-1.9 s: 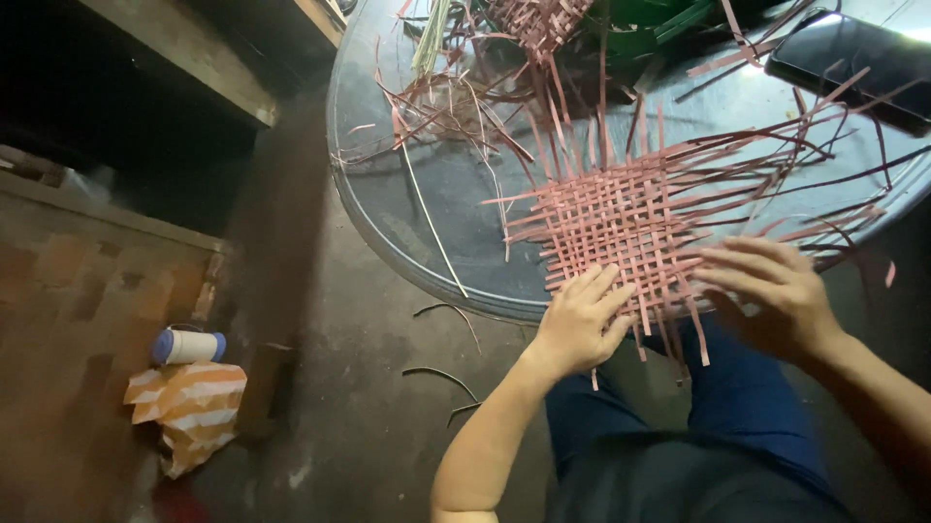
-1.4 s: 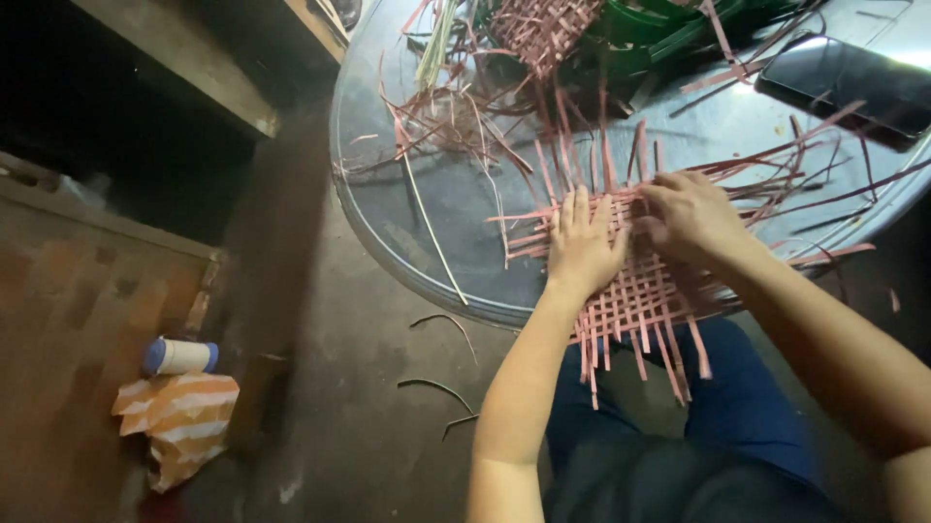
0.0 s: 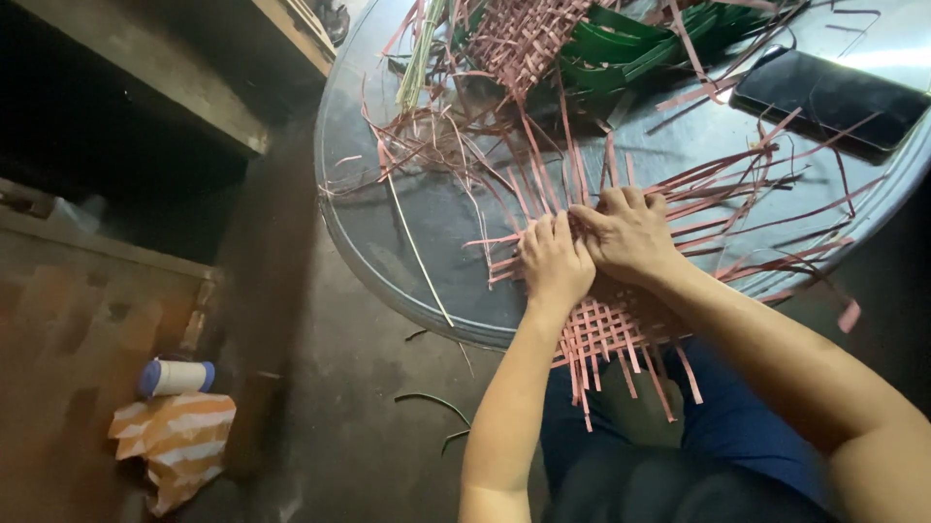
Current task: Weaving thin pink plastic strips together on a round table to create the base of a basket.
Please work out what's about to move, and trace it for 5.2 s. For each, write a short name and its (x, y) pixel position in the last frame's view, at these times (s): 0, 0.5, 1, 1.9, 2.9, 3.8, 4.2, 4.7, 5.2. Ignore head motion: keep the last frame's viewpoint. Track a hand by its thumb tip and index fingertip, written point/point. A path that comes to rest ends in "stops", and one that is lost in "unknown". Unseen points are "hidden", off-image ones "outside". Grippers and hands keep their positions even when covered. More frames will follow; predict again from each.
pink woven basket base: (599, 282) (593, 284) (591, 285) (580, 288) (583, 289) (611, 281) stops
thin pink plastic strip: hidden hidden hidden hidden (430, 191) (571, 133) (621, 155) (613, 159) (643, 116)
left hand: (577, 244)/(565, 213) (570, 235)/(565, 226) (570, 236)/(563, 229) (473, 235)/(473, 237) (426, 236)/(430, 235) (582, 173)/(578, 171) (606, 185)/(610, 184) (598, 200)/(601, 192) (610, 206)/(605, 207)
right hand: (587, 232)/(577, 212) (590, 233)/(586, 217) (586, 232)/(590, 219) (592, 234)/(587, 193) (591, 231)/(589, 192) (656, 182)/(650, 166) (678, 167)/(670, 147) (639, 147)/(637, 126) (681, 184)/(664, 136)

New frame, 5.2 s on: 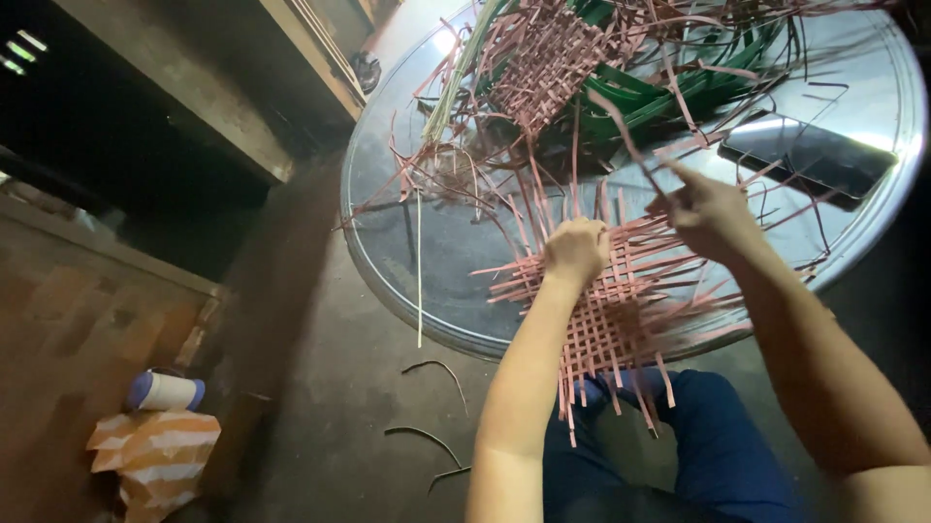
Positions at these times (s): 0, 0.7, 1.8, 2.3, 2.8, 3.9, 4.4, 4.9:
thin pink plastic strip: (634, 150) (541, 197) (606, 140) (604, 150) (588, 169) (581, 178) (571, 193) (569, 190)
left hand: (607, 233)/(602, 235) (578, 197)/(580, 198) (599, 227)/(602, 215) (599, 227)/(607, 209) (599, 230)/(610, 215) (586, 222)/(596, 212) (581, 217)/(578, 216) (590, 212)/(571, 203)
right hand: (666, 207)/(652, 167) (595, 210)/(587, 204) (636, 180)/(631, 175) (631, 188)/(627, 182) (630, 201)/(621, 198) (622, 204)/(613, 202) stops

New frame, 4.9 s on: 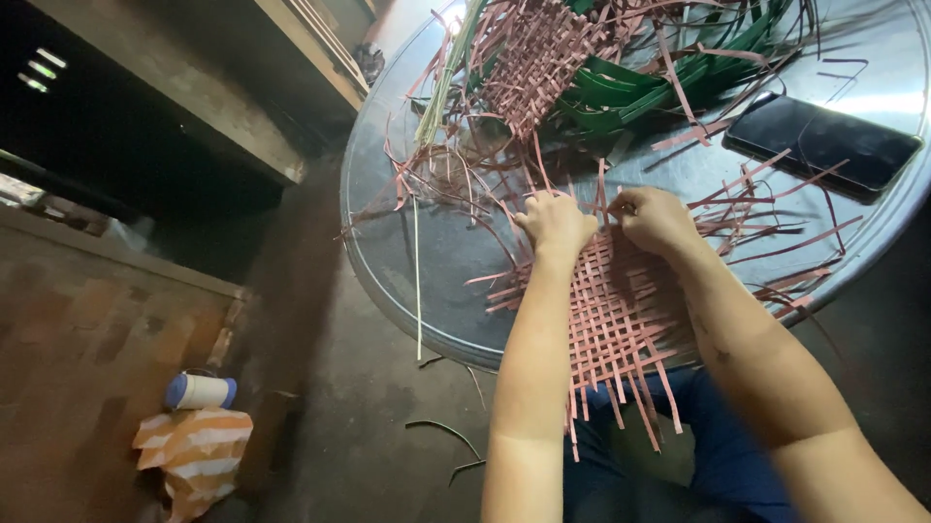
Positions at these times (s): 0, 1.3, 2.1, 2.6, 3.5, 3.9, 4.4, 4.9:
thin pink plastic strip: (560, 198) (561, 198) (553, 209) (536, 217) (544, 234) stops
left hand: (583, 221)/(563, 211) (574, 216)/(581, 205) (569, 204)/(565, 206) (552, 225)/(550, 234) (566, 241)/(565, 238) (568, 248)/(570, 240) (568, 254)/(565, 245) (570, 254)/(567, 247)
right hand: (615, 212)/(609, 209) (616, 211)/(608, 211) (614, 215)/(607, 215) (621, 223)/(611, 220) (628, 221)/(615, 216) (624, 223)/(610, 214) (629, 226)/(618, 221) (588, 265)/(570, 246)

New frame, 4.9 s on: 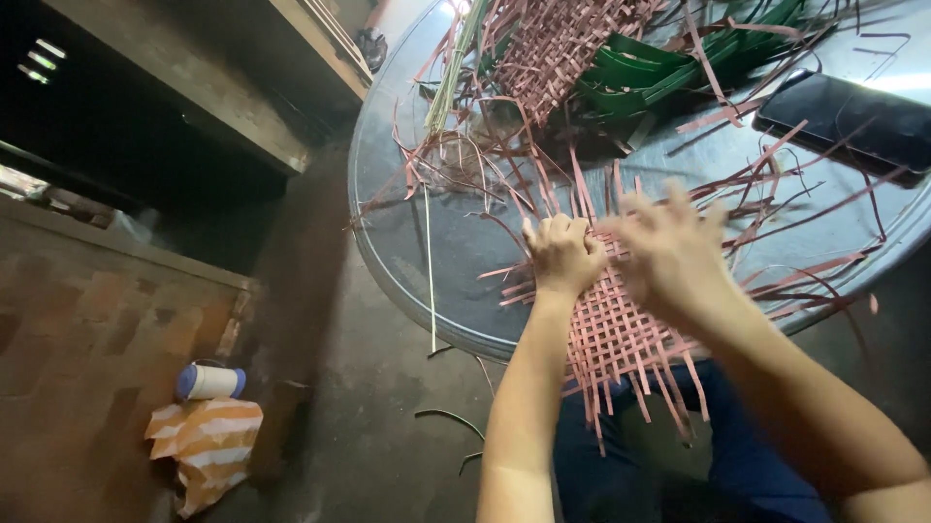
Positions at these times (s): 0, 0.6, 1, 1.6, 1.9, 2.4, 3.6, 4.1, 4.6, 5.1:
left hand: (590, 243)/(586, 236) (577, 244)/(577, 240) (581, 242)/(584, 235) (567, 234)/(570, 230) (548, 233)/(541, 235) (559, 235)/(557, 234) (582, 229)/(574, 224) stops
right hand: (613, 254)/(595, 234) (585, 264)/(567, 257) (593, 225)/(589, 227) (607, 243)/(592, 236) (605, 231)/(589, 221) (609, 216)/(595, 208) (597, 229)/(587, 223) stops

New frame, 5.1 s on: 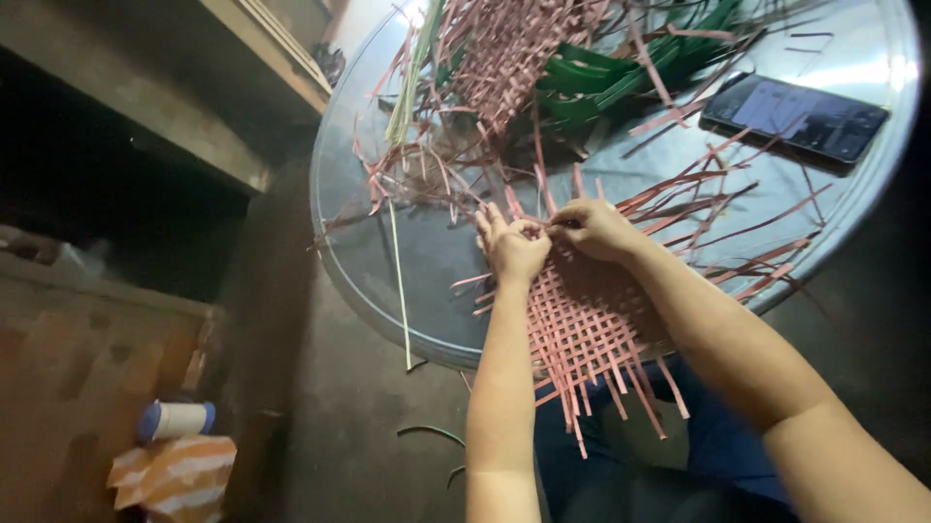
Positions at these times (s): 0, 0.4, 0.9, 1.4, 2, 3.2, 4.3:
left hand: (542, 235)/(538, 233) (541, 239)/(533, 231) (539, 242)/(535, 237) (531, 244)/(530, 238) (536, 247)/(540, 241) (516, 223)/(513, 221) (518, 235)/(517, 230)

